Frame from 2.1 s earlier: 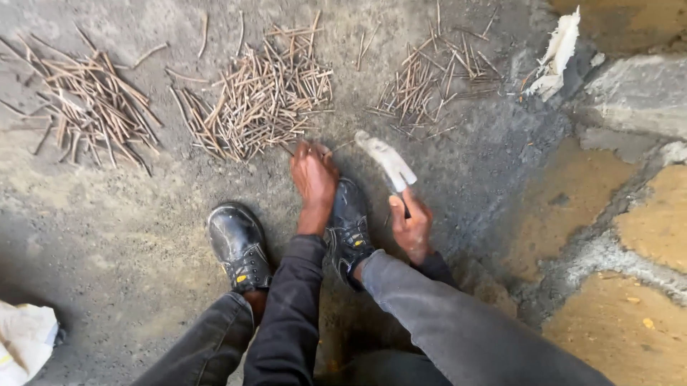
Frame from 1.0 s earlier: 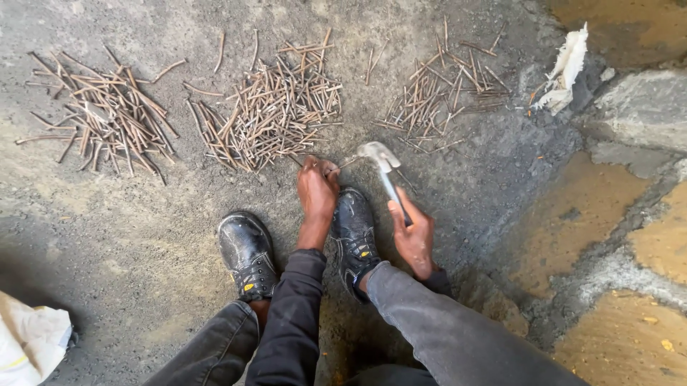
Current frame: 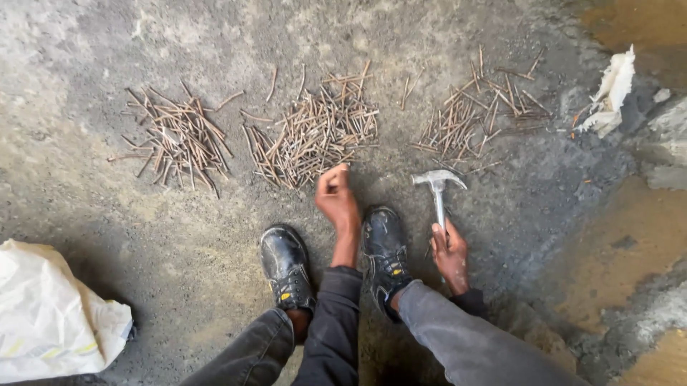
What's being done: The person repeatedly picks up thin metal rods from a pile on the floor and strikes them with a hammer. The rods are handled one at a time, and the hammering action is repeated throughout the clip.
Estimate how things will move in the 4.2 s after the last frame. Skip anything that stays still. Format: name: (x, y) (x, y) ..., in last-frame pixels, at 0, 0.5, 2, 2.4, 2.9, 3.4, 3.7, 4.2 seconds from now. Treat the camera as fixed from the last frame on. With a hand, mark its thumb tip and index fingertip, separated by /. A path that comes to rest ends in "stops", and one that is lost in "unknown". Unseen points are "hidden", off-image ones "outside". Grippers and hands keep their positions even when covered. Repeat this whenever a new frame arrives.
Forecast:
thin rusty metal rod: hidden (340, 161) (384, 184) (389, 182) (411, 163) hidden hidden hidden
thin rusty metal rod: hidden hidden hidden hidden hidden hidden (329, 153) (386, 184)
left hand: (346, 168)/(342, 168) (343, 161)/(336, 161) (382, 190)/(376, 192) (383, 191)/(376, 191) (405, 176)/(404, 174) (325, 165)/(322, 164) (334, 153)/(329, 153) (398, 197)/(393, 195)

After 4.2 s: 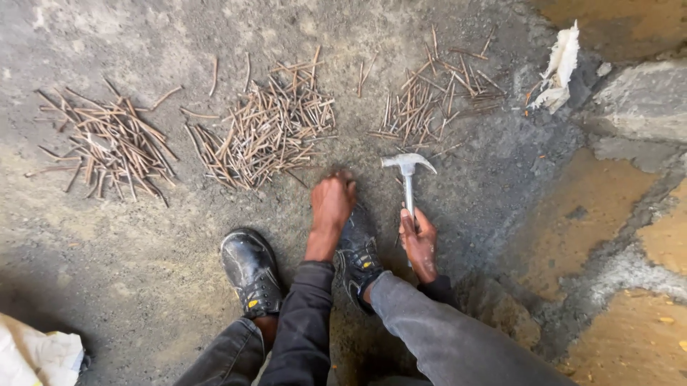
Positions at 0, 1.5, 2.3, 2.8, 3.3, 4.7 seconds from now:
claw hammer: (408, 188) (402, 189) (384, 197) (396, 194) (391, 196) (403, 190)
left hand: (357, 186)/(351, 184) (339, 180)/(336, 178) (341, 179)/(336, 178) (343, 179)/(337, 176) (329, 179)/(331, 173) (346, 184)/(337, 180)
right hand: (405, 212)/(402, 208) (410, 209)/(398, 219) (383, 213)/(390, 200) (396, 216)/(405, 201) (395, 220)/(402, 207) (403, 216)/(414, 201)

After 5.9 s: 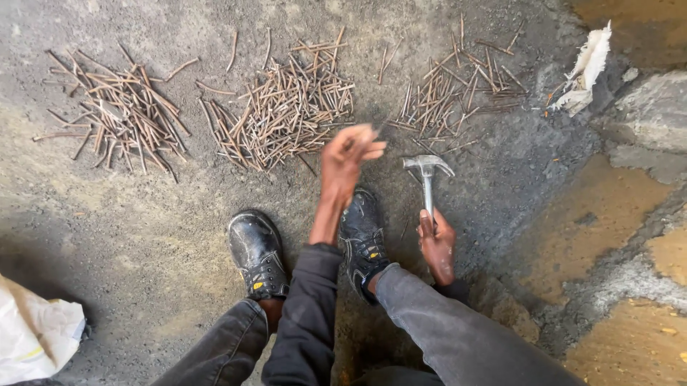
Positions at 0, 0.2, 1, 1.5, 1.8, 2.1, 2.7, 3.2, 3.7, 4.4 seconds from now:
claw hammer: (427, 190) (429, 191) (425, 192) (423, 194) (417, 186) (391, 194) (423, 194) stops
thin rusty metal rod: hidden hidden hidden hidden hidden hidden hidden hidden (362, 144) (357, 169)
left hand: (369, 132)/(368, 125) (346, 117)/(344, 120) (344, 170)/(343, 168) (345, 170)/(341, 170) (349, 170)/(345, 167) (350, 170)/(348, 168) (350, 171)/(349, 171) (356, 130)/(355, 125) (369, 158)/(366, 157) (353, 174)/(350, 173)
right hand: (425, 214)/(426, 204) (427, 214)/(428, 204) (421, 215)/(426, 208) (431, 204)/(410, 204) (419, 206)/(408, 217) (388, 210)/(391, 209) (420, 216)/(414, 227) (420, 216)/(415, 226) (420, 215)/(412, 222) (428, 212)/(419, 213)

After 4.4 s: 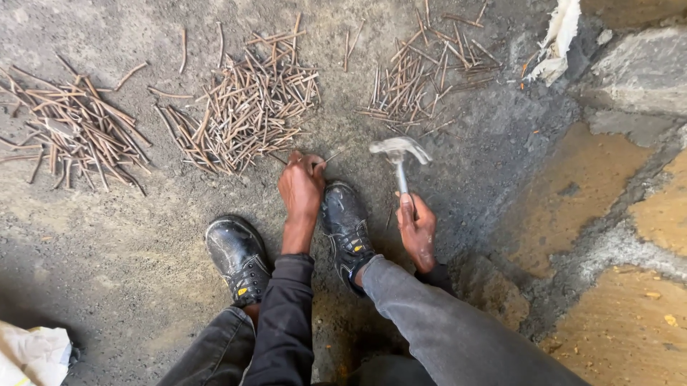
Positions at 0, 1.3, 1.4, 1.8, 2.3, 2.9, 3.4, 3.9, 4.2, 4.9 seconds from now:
claw hammer: (401, 178) (376, 189) (379, 187) (390, 177) (388, 179) (389, 178) (384, 178) (375, 177) (372, 183) (395, 179)
left hand: (326, 165)/(323, 164) (325, 165)/(321, 166) (324, 168)/(321, 169) (353, 123)/(353, 118) (293, 106)/(289, 107) (337, 159)/(328, 148) (325, 157)/(324, 154) (325, 158)/(322, 157) (325, 158)/(321, 158) (300, 125)/(294, 123)
right hand: (405, 197)/(396, 198) (374, 206)/(383, 191) (380, 206)/(385, 196) (392, 199)/(388, 192) (386, 200)/(387, 192) (397, 194)/(385, 197) (394, 184)/(377, 202) (373, 194)/(376, 196) (371, 193)/(373, 199) (388, 195)/(389, 211)

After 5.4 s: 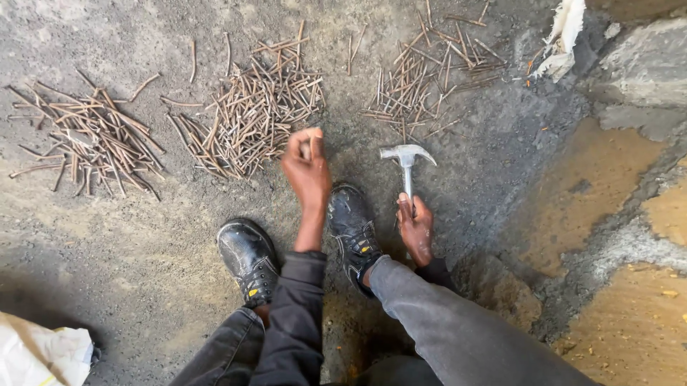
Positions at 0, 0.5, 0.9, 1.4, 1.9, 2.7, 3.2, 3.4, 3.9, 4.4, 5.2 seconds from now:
claw hammer: (407, 180) (406, 179) (407, 180) (408, 180) (401, 178) (387, 192) (396, 192) (386, 186) (385, 192) (390, 185) (377, 188)
thin rusty metal rod: (319, 133) (337, 153) (339, 155) (340, 149) (341, 154) (342, 156) (341, 152) (340, 155) stops
left hand: (322, 132)/(323, 134) (326, 158)/(325, 152) (329, 151)/(329, 148) (334, 152)/(332, 151) (334, 161)/(329, 162) (334, 162)/(331, 163) (335, 162)/(327, 162) (336, 168)/(330, 169) (333, 159)/(328, 164) (336, 159)/(328, 158) (336, 160)/(331, 164)
right hand: (403, 194)/(399, 207) (401, 194)/(397, 205) (403, 195)/(397, 205) (405, 196)/(399, 206) (397, 194)/(398, 195) (384, 207)/(392, 189) (382, 202)/(386, 190) (387, 208)/(396, 191) (380, 209)/(388, 192) (389, 207)/(397, 189) (376, 202)/(383, 186)

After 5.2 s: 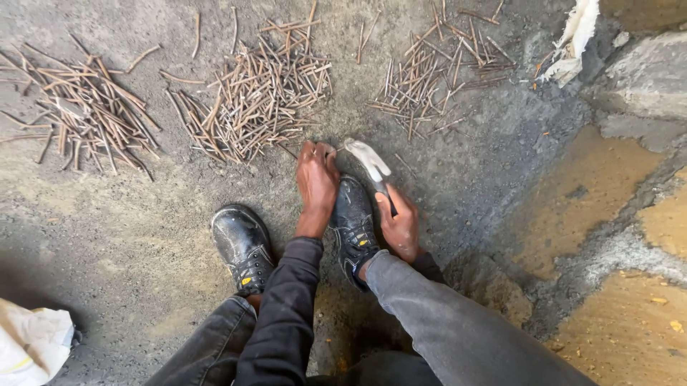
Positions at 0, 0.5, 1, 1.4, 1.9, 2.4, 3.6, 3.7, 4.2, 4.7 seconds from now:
claw hammer: (379, 182) (379, 181) (384, 188) (399, 191) (393, 174) (389, 176) (414, 167) stops
thin rusty metal rod: hidden hidden hidden hidden hidden hidden hidden hidden (317, 134) (357, 141)
left hand: (338, 152)/(333, 155) (336, 151)/(329, 156) (335, 147)/(329, 152) (334, 146)/(328, 151) (338, 154)/(331, 152) (342, 158)/(334, 160) (285, 128)/(271, 122) (283, 129)/(268, 124) (321, 142)/(323, 149) (351, 143)/(352, 136)
right hand: (377, 196)/(384, 181) (382, 198)/(389, 182) (380, 201)/(388, 189) (390, 207)/(399, 191) (392, 195)/(400, 181) (390, 196)/(397, 181) (410, 187)/(413, 176) (409, 187)/(414, 176) (405, 191)/(411, 180) (403, 191)/(410, 180)

